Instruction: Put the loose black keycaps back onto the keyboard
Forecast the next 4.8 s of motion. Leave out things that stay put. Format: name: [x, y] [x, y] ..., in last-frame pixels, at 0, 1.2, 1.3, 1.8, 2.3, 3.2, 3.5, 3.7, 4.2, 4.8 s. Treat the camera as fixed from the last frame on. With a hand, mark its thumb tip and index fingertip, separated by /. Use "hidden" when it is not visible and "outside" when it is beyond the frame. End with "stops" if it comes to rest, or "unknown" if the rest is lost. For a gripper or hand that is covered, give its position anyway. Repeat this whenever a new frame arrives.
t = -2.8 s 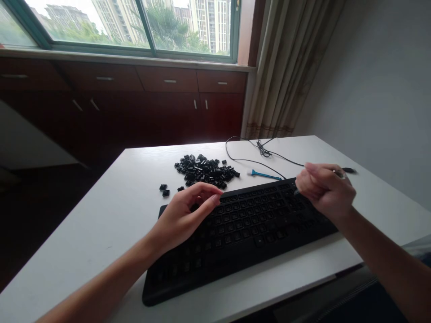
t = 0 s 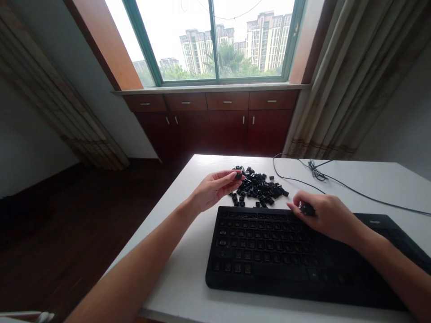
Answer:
handful of black keycaps: [307, 209] [292, 234] [283, 245] [267, 229] [258, 257] [256, 261] [282, 231] [254, 218] [261, 210] [262, 267]
black keycap: [238, 175] [248, 217] [249, 220] [242, 215] [237, 242] [234, 244] hidden hidden hidden hidden
left hand: [236, 176]/[241, 173] [243, 226]/[249, 216] [242, 227]/[248, 216] [237, 221]/[242, 208] [237, 210]/[239, 203] [242, 195]/[242, 193] [229, 185]/[229, 184] [227, 179]/[226, 179] [227, 183]/[228, 181] [232, 195]/[235, 190]
right hand: [291, 208]/[298, 209] [278, 228]/[268, 216] [269, 234]/[257, 221] [252, 223]/[244, 215] [251, 247]/[239, 247] [245, 252]/[236, 248] [246, 227]/[266, 246] [226, 202]/[259, 242] [227, 208]/[252, 233] [250, 252]/[235, 245]

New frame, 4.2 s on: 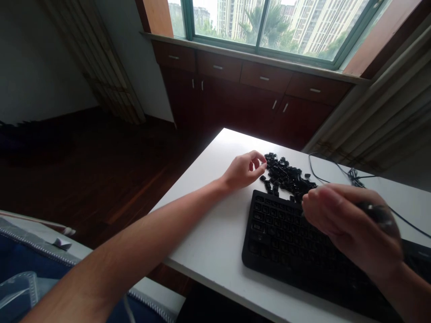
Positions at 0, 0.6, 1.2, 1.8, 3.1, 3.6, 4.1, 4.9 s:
handful of black keycaps: [378, 215] [307, 262] [318, 249] [334, 233] [330, 231] [333, 238] [323, 270] [321, 269]
black keycap: hidden [264, 177] [280, 168] [306, 204] [305, 206] [302, 207] [290, 240] [288, 245]
left hand: [268, 166]/[266, 165] [268, 180]/[270, 176] [281, 166]/[279, 165] [305, 203]/[304, 196] [302, 210]/[304, 196] [302, 214]/[304, 199] [281, 193]/[288, 187] [279, 195]/[287, 197]
right hand: [312, 198]/[336, 233] [290, 243]/[276, 232] [303, 235]/[294, 216] [311, 220]/[314, 200] [309, 218]/[311, 203] [315, 223]/[308, 210] [304, 250]/[296, 245] [300, 255]/[290, 244]

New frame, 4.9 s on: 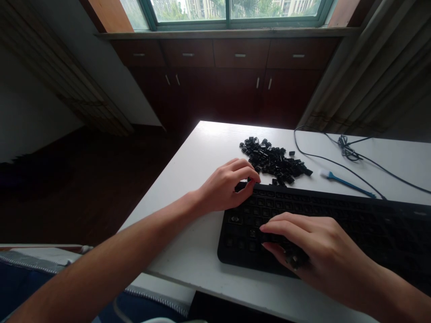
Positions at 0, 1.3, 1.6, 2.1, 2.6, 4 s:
handful of black keycaps: [295, 257] hidden [303, 228] [300, 263] [298, 265] [321, 213]
left hand: [253, 184]/[261, 184] [246, 163]/[250, 161] [247, 166]/[251, 162] [244, 168]/[251, 164] [239, 145]/[239, 142] [266, 173]/[268, 171]
right hand: [276, 244]/[263, 235] [321, 207]/[380, 275] [259, 207]/[293, 256] [275, 246]/[264, 242] [279, 244]/[273, 244] [306, 202]/[299, 200]

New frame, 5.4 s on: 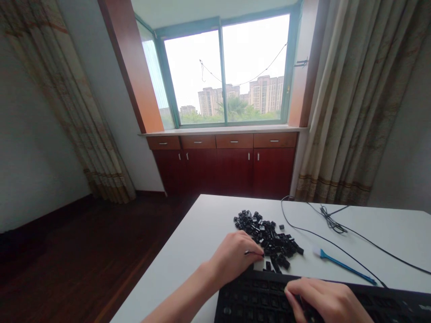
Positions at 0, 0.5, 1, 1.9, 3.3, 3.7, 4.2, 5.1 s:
handful of black keycaps: hidden hidden [316, 321] [323, 300] [346, 251] [351, 250] [348, 256] [350, 255]
black keycap: hidden hidden hidden [289, 273] [321, 241] [329, 244] hidden hidden
black keycap: hidden hidden hidden hidden [279, 244] [279, 245] [289, 263] outside
left hand: [265, 260]/[268, 259] [265, 261]/[268, 261] [266, 257]/[268, 256] [290, 259]/[289, 258] [275, 241]/[281, 239] [276, 246]/[281, 240] [286, 255]/[292, 259] outside

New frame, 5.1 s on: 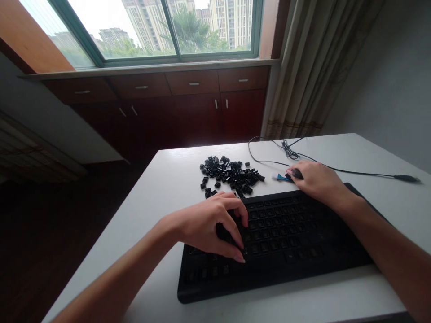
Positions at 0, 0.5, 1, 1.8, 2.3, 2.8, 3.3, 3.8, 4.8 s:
handful of black keycaps: [298, 174] [294, 175] [275, 208] [272, 213] [276, 209] [276, 212] [273, 216] [272, 214] [271, 213]
black keycap: [244, 252] [245, 220] [247, 192] [246, 197] [249, 195] [247, 197] [246, 201] [248, 200] [249, 199]
left hand: [238, 269]/[246, 252] [237, 187]/[239, 181] [246, 201]/[250, 187] [248, 205]/[245, 195] [245, 201]/[253, 190] [245, 203]/[248, 193] [248, 209]/[249, 195] [247, 208]/[252, 199] [246, 205]/[249, 197]
right hand: [291, 173]/[288, 174] [284, 171]/[279, 166] [261, 202]/[250, 189] [261, 207]/[243, 191] [260, 206]/[252, 192] [259, 207]/[252, 195] [259, 210]/[246, 195] stops

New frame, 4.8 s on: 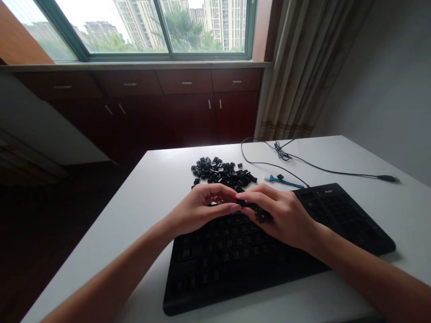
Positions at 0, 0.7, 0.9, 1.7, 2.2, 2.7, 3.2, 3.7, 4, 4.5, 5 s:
handful of black keycaps: [263, 215] [288, 174] [285, 178] [285, 181] [285, 179] [280, 184] [276, 192] [267, 208] [270, 213] [266, 217] [273, 191]
black keycap: [241, 202] [271, 168] hidden hidden hidden hidden hidden hidden hidden hidden hidden
black keycap: hidden hidden hidden hidden hidden [203, 182] [209, 171] [224, 187] [238, 206] [241, 205] [235, 186]
left hand: [238, 208]/[241, 199] [229, 187]/[230, 181] [207, 169]/[205, 163] [212, 187]/[212, 184] [208, 186]/[209, 182] [206, 184]/[208, 182] [206, 169]/[210, 165] [223, 180]/[229, 178] [241, 196]/[246, 191] [241, 196]/[244, 191] [232, 186]/[235, 182]
right hand: [249, 211]/[239, 198] [275, 173]/[273, 170] [272, 179]/[271, 177] [274, 185]/[275, 184] [270, 180]/[273, 179] [266, 185]/[267, 183] [263, 189]/[260, 188] [253, 206]/[244, 191] [248, 212]/[243, 194] [252, 212]/[246, 208] [263, 188]/[258, 187]

